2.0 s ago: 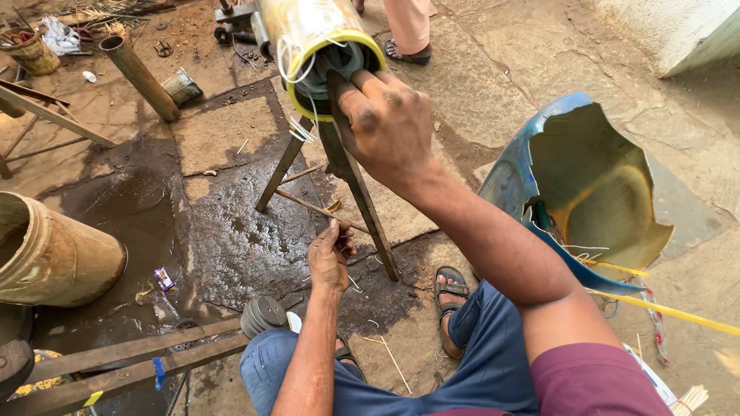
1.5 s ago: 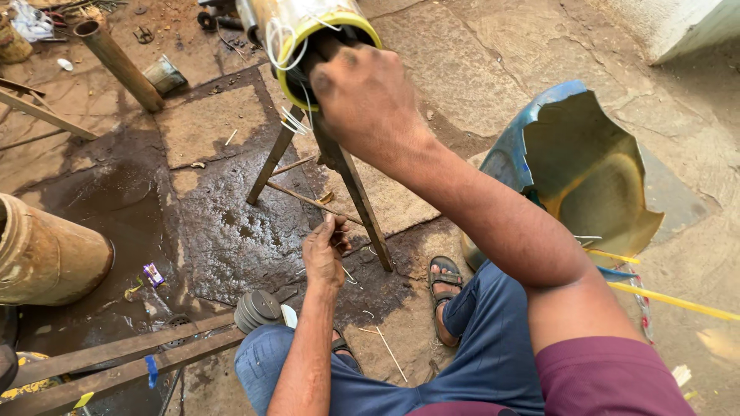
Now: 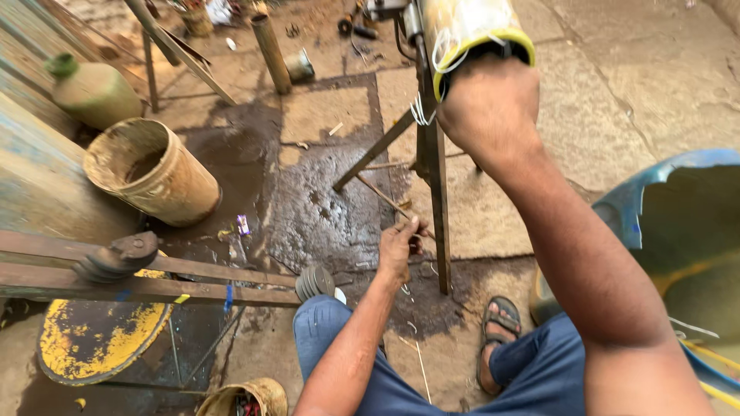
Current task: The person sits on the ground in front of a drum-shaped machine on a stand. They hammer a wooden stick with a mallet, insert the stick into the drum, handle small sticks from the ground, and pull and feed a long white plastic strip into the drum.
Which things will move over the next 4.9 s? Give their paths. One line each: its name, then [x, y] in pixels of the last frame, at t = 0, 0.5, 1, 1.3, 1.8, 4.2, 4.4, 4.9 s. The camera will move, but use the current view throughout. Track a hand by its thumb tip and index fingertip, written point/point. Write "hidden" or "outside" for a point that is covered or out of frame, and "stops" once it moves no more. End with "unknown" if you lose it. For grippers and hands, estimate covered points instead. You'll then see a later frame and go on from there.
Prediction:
left hand: [415, 218]/[425, 225] [413, 217]/[418, 228] [414, 231]/[421, 239] [437, 237]/[440, 245] [433, 237]/[431, 241] [422, 38]/[429, 18] [454, 68]/[442, 43] [498, 82]/[457, 67]
right hand: [457, 100]/[469, 101] [453, 108]/[460, 96] [441, 278]/[442, 261] [439, 330]/[435, 313] [435, 344]/[432, 323] [451, 316]/[442, 288] [454, 308]/[447, 282] [453, 312]/[447, 291]

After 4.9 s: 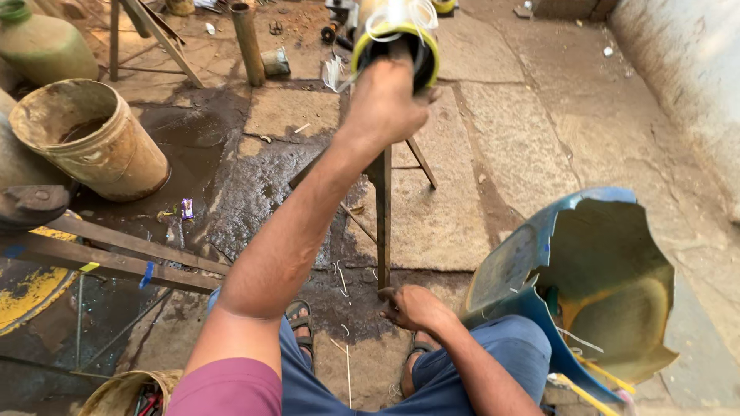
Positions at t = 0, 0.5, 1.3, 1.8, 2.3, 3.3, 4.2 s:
left hand: [436, 94]/[403, 75] [408, 119]/[388, 70] [400, 137]/[407, 78] [388, 134]/[405, 79] [353, 248]/[337, 217] [381, 254]/[371, 232] [339, 217]/[331, 205]
right hand: [382, 314]/[380, 293] [398, 243]/[399, 232] [430, 41]/[449, 39] [430, 44]/[437, 57] [413, 48]/[413, 55] [477, 130]/[484, 111] [441, 294]/[443, 274]

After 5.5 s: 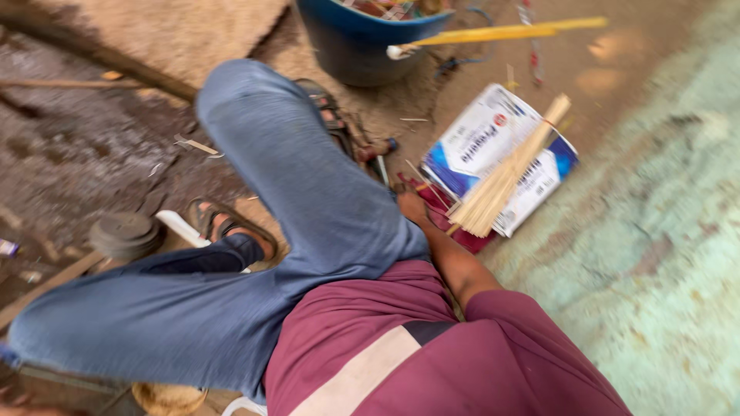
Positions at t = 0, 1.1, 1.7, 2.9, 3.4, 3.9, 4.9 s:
long white plastic strip: hidden [280, 301] [272, 300] [165, 297] outside [138, 272] outside
right hand: [397, 194]/[397, 185] [442, 109]/[444, 97] [289, 187]/[289, 166] [201, 178]/[192, 163] [164, 108]/[164, 84] [242, 232]/[209, 219] unknown

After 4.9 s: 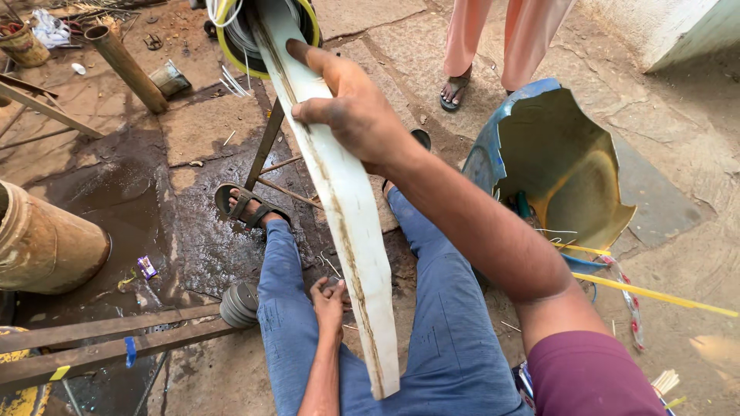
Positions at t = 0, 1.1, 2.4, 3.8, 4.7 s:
long white plastic strip: [335, 179] [335, 162] [375, 179] [368, 144] [343, 148]
left hand: [341, 278]/[325, 275] [354, 271]/[340, 262] [366, 274]/[359, 268] [370, 273]/[366, 269] [249, 177]/[238, 160]
right hand: [301, 114]/[295, 46] [293, 86]/[279, 31] [292, 73]/[281, 36] [281, 57]/[278, 41] [375, 243]/[364, 233]

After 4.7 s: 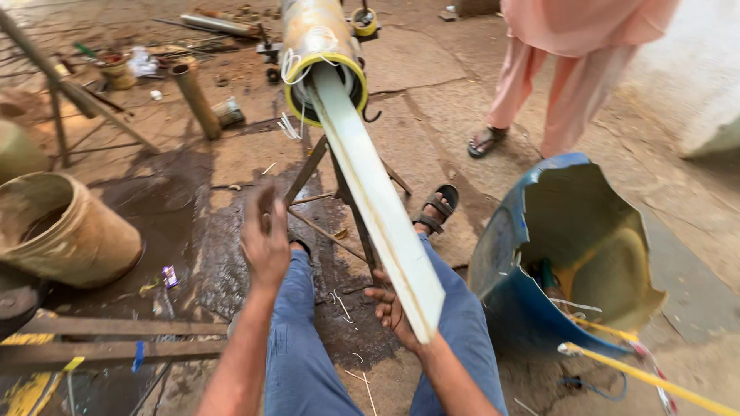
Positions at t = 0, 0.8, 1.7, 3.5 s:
metal cylinder drum with yellow rim: [318, 52] [388, 26] [282, 61] hidden
left hand: [283, 205]/[277, 189] [464, 58]/[406, 28] [256, 90]/[254, 79] unknown
right hand: [390, 287]/[380, 276] [343, 330]/[344, 320] [359, 319]/[361, 308] [368, 325]/[372, 310]

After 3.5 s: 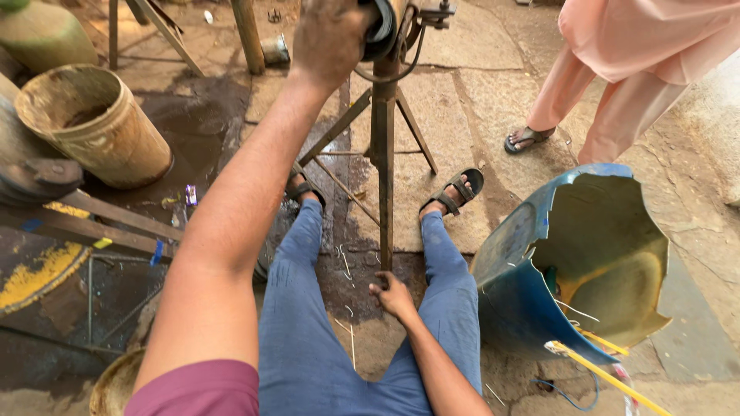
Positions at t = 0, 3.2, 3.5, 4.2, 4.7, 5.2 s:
metal cylinder drum with yellow rim: hidden hidden [370, 48] [374, 19] [378, 14] [366, 22]

